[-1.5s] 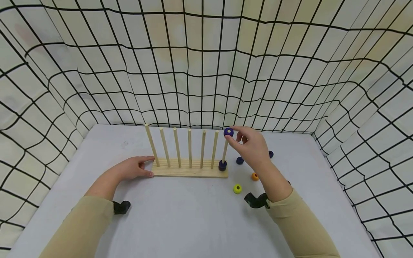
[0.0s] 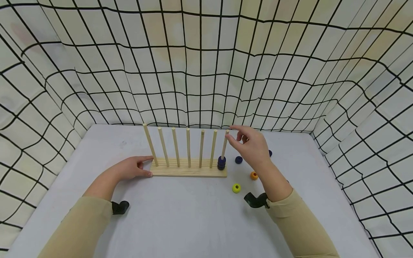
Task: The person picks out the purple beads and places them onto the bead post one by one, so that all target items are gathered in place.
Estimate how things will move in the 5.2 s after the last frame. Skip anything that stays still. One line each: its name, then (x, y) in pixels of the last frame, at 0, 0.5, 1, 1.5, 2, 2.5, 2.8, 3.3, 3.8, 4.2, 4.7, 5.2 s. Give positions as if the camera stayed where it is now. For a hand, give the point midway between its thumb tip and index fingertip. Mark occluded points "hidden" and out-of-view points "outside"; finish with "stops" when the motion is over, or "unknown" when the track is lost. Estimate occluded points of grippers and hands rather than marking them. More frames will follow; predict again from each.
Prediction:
right hand: (220, 132) (221, 133) (225, 134) (229, 140) (229, 149) (229, 155) (229, 158) (229, 159) (230, 160) (230, 160) (231, 159) (232, 156)

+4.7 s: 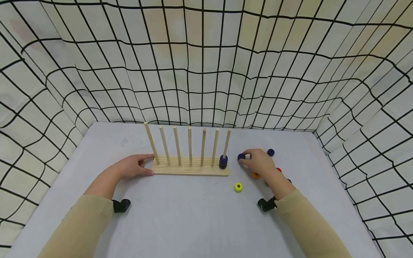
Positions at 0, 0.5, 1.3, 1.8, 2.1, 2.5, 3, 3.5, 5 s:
purple bead: (241, 157) (242, 154) (244, 149) (243, 146) (243, 144) (244, 141) (243, 137) (243, 131) (231, 128)
right hand: (232, 157) (234, 155) (236, 150) (235, 147) (236, 144) (235, 142) (235, 138) (235, 133) (223, 130)

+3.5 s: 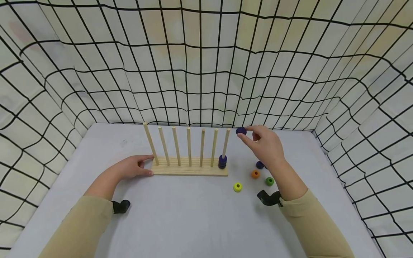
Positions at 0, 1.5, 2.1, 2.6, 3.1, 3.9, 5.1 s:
purple bead: (241, 131) (230, 128) (228, 130) (228, 131) (226, 139) (224, 156) (224, 156)
right hand: (233, 133) (222, 130) (219, 131) (219, 132) (220, 132) (222, 130) (238, 137)

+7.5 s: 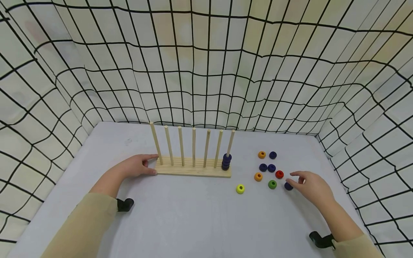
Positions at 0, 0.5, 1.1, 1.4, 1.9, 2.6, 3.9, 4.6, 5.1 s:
purple bead: (288, 186) (288, 186) (289, 186) (289, 186) (289, 185) (290, 182) (282, 172) (272, 167) (268, 165)
right hand: (279, 178) (282, 183) (280, 187) (280, 187) (280, 187) (282, 183) (274, 173) (264, 168) (260, 166)

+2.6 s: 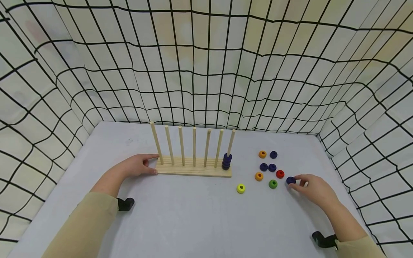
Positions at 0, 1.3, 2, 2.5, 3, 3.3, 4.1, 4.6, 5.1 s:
purple bead: (291, 181) (283, 171) (273, 166) (268, 164) (264, 161) (260, 160) (255, 154) (251, 150) (248, 146)
right hand: (283, 183) (274, 173) (264, 168) (261, 165) (256, 163) (254, 162) (246, 156) (243, 151) (239, 147)

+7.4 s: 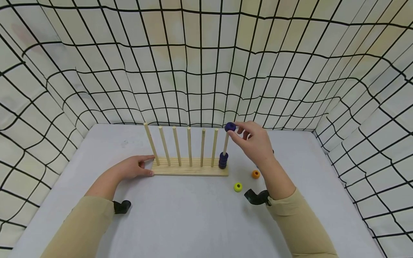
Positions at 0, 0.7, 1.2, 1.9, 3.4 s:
purple bead: (230, 128) (228, 130) (228, 131) (229, 131) (225, 152)

